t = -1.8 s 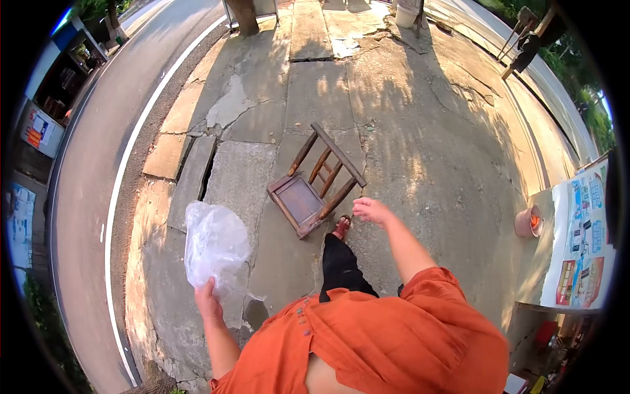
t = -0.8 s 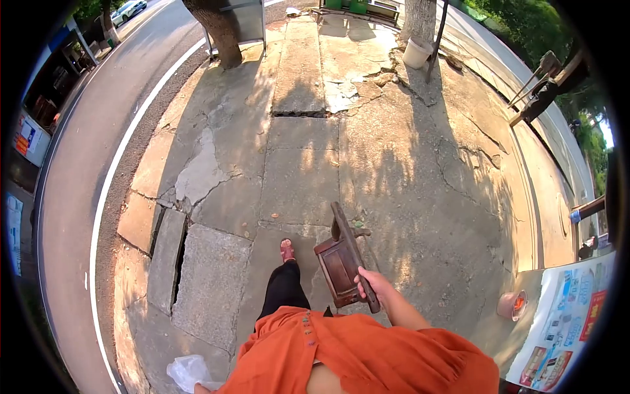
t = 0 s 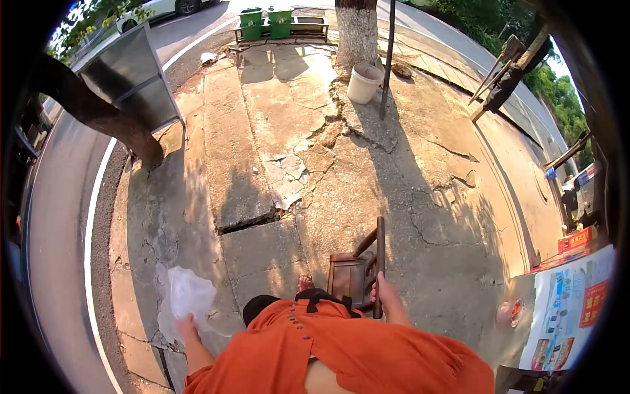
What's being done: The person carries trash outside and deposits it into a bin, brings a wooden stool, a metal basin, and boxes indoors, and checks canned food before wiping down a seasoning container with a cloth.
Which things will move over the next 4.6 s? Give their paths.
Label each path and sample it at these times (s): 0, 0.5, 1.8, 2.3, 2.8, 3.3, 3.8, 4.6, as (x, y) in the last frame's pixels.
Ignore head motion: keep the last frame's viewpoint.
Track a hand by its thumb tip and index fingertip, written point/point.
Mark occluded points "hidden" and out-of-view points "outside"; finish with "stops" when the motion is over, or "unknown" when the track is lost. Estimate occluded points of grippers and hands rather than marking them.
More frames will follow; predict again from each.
translucent white plastic bag: (190, 296) (180, 219) (204, 76) (244, 22) (261, 5) (273, 5) (274, 14) hidden
small dark wooden chair: (357, 276) (319, 132) (278, 32) (282, 21) (286, 16) (287, 15) (291, 14) (283, 29)
left hand: (191, 317)/(182, 314) (174, 217)/(171, 221) (201, 76)/(200, 81) (235, 23)/(235, 24) (253, 3)/(255, 3) (275, 5)/(275, 6) (275, 14)/(275, 16) (274, 22)/(277, 25)
right hand: (380, 273)/(375, 287) (334, 139)/(332, 153) (284, 36)/(283, 41) (286, 23)/(286, 27) (290, 19)/(290, 21) (290, 15)/(289, 16) (296, 14)/(294, 15) (277, 30)/(277, 33)

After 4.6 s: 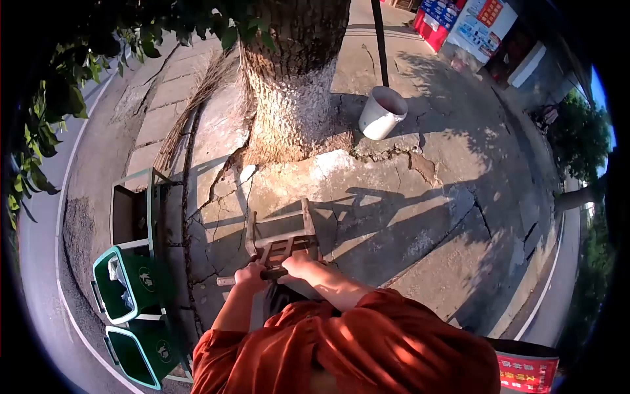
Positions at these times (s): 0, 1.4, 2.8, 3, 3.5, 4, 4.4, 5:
small dark wooden chair: (281, 251) (437, 140) (492, 92) (493, 91) (495, 85) (495, 79) (491, 76) (500, 70)
left hand: (266, 284)/(268, 273) (435, 164)/(433, 164) (488, 93)/(485, 92) (489, 92)/(486, 90) (490, 81)/(488, 81) (491, 77)/(490, 77) (488, 76)/(486, 76) (497, 69)/(495, 68)
right hand: (288, 267)/(293, 266) (480, 229)/(477, 235) (516, 154)/(516, 157) (522, 130)/(521, 133) (517, 133)/(517, 136) (515, 120)/(515, 122) (515, 100)/(514, 102) (517, 103)/(517, 104)

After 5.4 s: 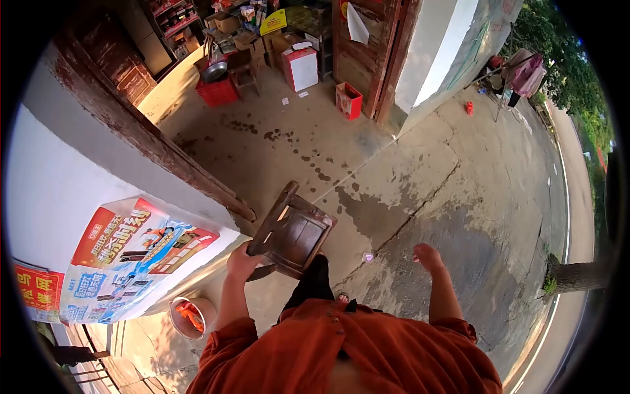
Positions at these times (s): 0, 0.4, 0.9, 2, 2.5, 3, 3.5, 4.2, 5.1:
small dark wooden chair: (292, 232) (279, 149) (245, 133) (237, 113) (224, 114) (197, 131) (190, 160) (190, 160) hidden
red cardboard porridge box: (348, 100) (348, 100) (348, 100) (338, 100) (292, 83) (283, 51) (215, 61) (179, 92) (153, 102)
left hand: (261, 259)/(255, 246) (255, 152)/(248, 149) (235, 120)/(229, 122) (218, 98)/(216, 101) (211, 104)/(209, 108) (182, 129)/(181, 134) (184, 108)/(187, 113) (180, 97)/(183, 95) (152, 106)/(155, 106)
right hand: (418, 251)/(416, 256) (411, 261)/(415, 264) (377, 152)/(380, 157) (339, 106)/(344, 109) (298, 82)/(305, 87) (280, 52)/(287, 55) (220, 59)/(227, 59) (186, 68)/(186, 72) (216, 70)/(216, 70)

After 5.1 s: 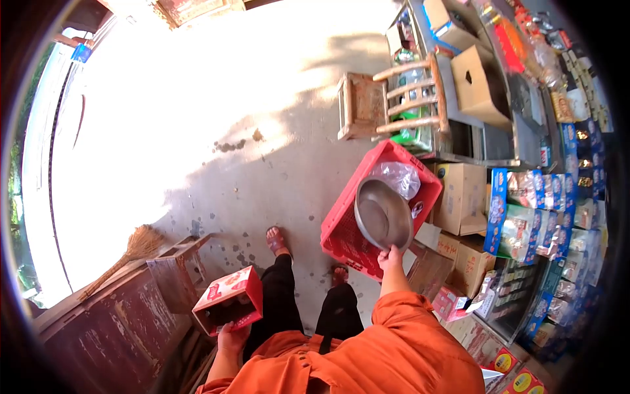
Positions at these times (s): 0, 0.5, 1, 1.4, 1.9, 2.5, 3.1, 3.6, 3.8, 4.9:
red cardboard porridge box: (228, 301) (202, 279) (141, 219) (189, 79) outside outside outside outside outside outside
round metal basin: (383, 215) (299, 141) (371, 55) (438, 15) outside outside outside outside hidden outside
left hand: (230, 323)/(235, 317) (204, 291)/(208, 290) (136, 183)/(138, 184) (187, 85)/(187, 87) outside outside outside outside outside outside
right hand: (389, 244)/(388, 246) (346, 138)/(357, 135) (410, 76)/(411, 82) (438, 40)/(433, 40) (434, 8)/(427, 12) outside outside outside outside outside

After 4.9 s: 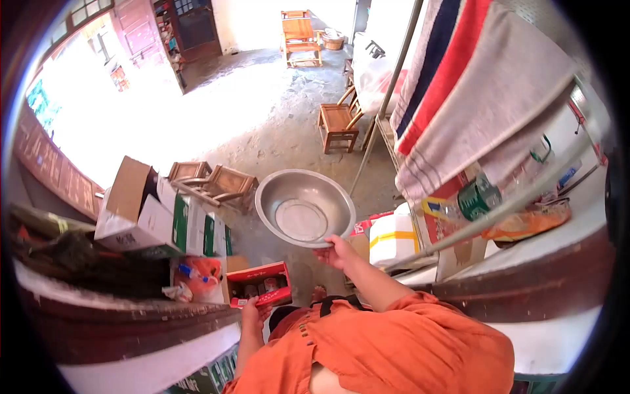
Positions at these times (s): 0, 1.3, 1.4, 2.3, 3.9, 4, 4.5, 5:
red cardboard porridge box: (258, 285) (271, 103) (281, 95) (382, 60) (311, 171) (298, 194) (306, 268) (312, 377)
round metal basin: (305, 208) (370, 115) (381, 110) (417, 94) (410, 79) (410, 79) hidden hidden
left hand: (255, 299)/(262, 301) (263, 105)/(266, 109) (275, 97)/(276, 100) (376, 55)/(376, 59) (332, 142)/(330, 142) (326, 150)/(322, 147) (348, 263)/(325, 268) (341, 368)/(338, 369)
right hand: (326, 239)/(317, 241) (365, 136)/(361, 137) (375, 131)/(370, 131) (411, 112)/(408, 113) (289, 174)/(288, 176) (272, 194)/(271, 198) (264, 256)/(268, 286) (269, 386)/(280, 372)

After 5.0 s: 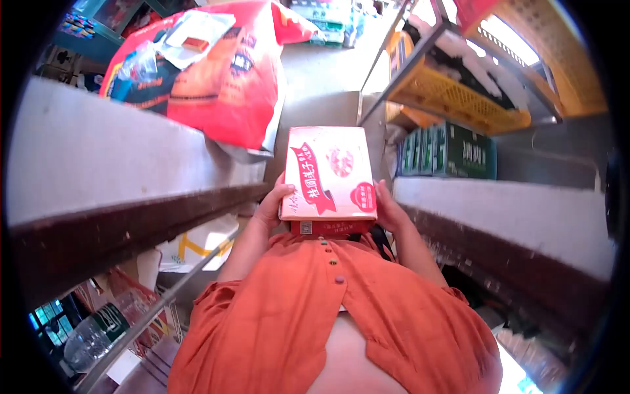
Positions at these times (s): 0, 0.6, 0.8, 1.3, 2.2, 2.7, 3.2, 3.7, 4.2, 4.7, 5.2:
red cardboard porridge box: (329, 179) (309, 11) outside outside outside (139, 9) (129, 33) (130, 34) (110, 34) (106, 8) (106, 8)
food can with silver end: hidden hidden hidden hidden hidden hidden hidden (141, 24) (120, 12) (113, 9) (114, 0)
left hand: (291, 190)/(298, 175) (277, 18)/(271, 17) outside (244, 14)/(245, 21) (237, 18)/(246, 20) outside (134, 28)/(123, 39) (132, 23)/(123, 37) (127, 7)/(114, 15) (120, 6)/(104, 12) (122, 3)/(106, 9)
right hand: (380, 183)/(362, 188) (349, 18)/(341, 24) outside outside outside outside/(142, 3) (129, 18)/(134, 26) (133, 2)/(114, 12) (113, 23)/(112, 29) (118, 0)/(102, 7) outside

